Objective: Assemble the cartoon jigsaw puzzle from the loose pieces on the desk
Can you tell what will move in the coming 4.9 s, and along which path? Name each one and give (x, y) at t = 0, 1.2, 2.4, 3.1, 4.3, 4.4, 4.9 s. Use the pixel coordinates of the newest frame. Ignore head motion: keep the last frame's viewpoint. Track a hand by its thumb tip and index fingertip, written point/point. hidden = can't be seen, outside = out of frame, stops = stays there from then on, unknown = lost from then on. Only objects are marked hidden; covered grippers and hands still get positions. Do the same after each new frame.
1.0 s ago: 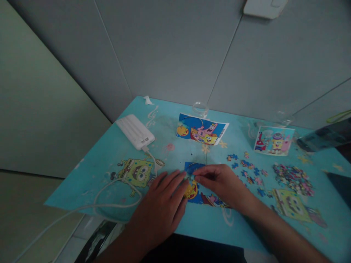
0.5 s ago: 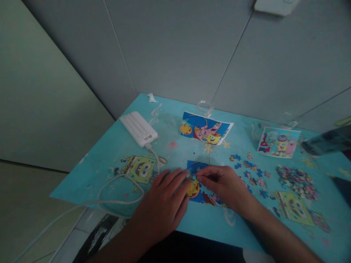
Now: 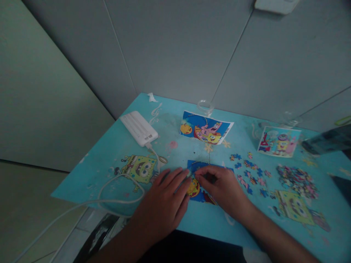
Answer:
right hand: (199, 176)/(194, 177) (197, 179)/(193, 181) (196, 188)/(193, 184) (196, 187)/(193, 182) (200, 185)/(195, 179) stops

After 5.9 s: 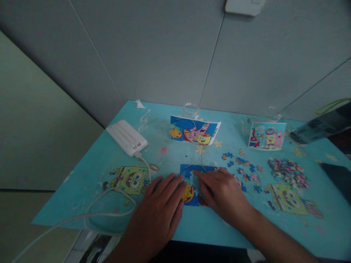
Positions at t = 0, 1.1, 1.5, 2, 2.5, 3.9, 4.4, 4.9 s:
pink patterned puzzle piece: hidden hidden hidden hidden (247, 159) (250, 154) (216, 184) (214, 185)
left hand: (183, 202)/(188, 187) (175, 204)/(186, 189) (175, 203)/(187, 188) (179, 204)/(189, 187) stops
right hand: (200, 183)/(193, 175) (190, 189)/(195, 190) (194, 187)/(196, 189) (247, 163)/(247, 164) (248, 160)/(249, 158) (252, 155)/(249, 149) (219, 187)/(215, 186) (222, 190)/(213, 186)

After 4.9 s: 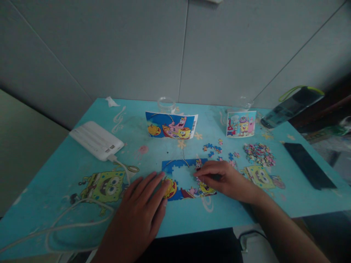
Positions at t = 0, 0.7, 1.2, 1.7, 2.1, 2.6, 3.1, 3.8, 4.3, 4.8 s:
right hand: (202, 180)/(194, 178) (200, 183)/(194, 182) (201, 180)/(194, 179) (201, 182)/(194, 180) (200, 185)/(193, 184) (200, 183)/(194, 179) (199, 186)/(195, 185) (199, 191)/(194, 182) (200, 189)/(193, 180) (201, 180)/(195, 178)

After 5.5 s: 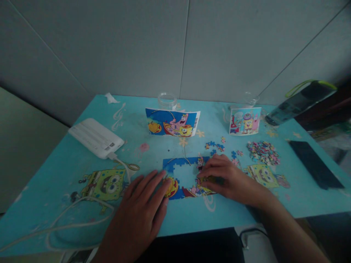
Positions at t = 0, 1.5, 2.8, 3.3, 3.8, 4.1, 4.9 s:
pink and yellow puzzle piece: hidden hidden (223, 142) (224, 141) (199, 177) (198, 178) (197, 179)
right hand: (203, 186)/(198, 180) (202, 186)/(202, 183) (225, 142)/(222, 141) (227, 141)/(226, 142) (203, 179)/(198, 177) (201, 180)/(197, 180) (200, 181)/(196, 179)

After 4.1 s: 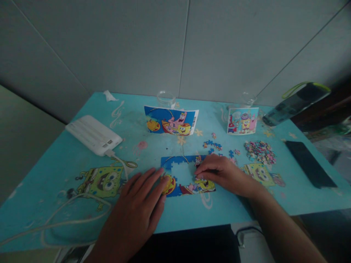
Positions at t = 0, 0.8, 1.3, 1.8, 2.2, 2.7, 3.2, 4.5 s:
pink and yellow puzzle piece: (196, 176) (194, 177) (194, 179) (195, 184) stops
pink and orange puzzle piece: (214, 135) (214, 135) (214, 135) (214, 135) (216, 134) (211, 141) (198, 163) (196, 164)
right hand: (198, 178)/(195, 178) (197, 178)/(194, 177) (196, 182)/(196, 180) (232, 141)/(229, 137) (217, 137)/(215, 133) (214, 140)/(212, 138) (204, 165)/(197, 162) (203, 165)/(198, 162)

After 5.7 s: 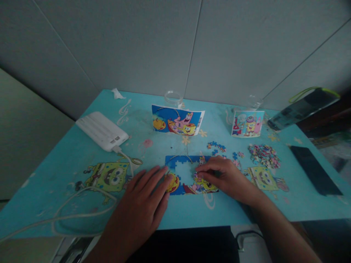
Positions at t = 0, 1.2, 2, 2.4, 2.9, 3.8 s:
pink and orange puzzle piece: (196, 174) (208, 161) (240, 144) (234, 147) stops
pink and blue puzzle piece: hidden hidden hidden hidden (231, 163) (199, 170)
right hand: (200, 175)/(195, 173) (211, 164)/(206, 162) (245, 142)/(241, 140) (239, 146)/(235, 144) (236, 165)/(236, 165) (203, 171)/(199, 171)

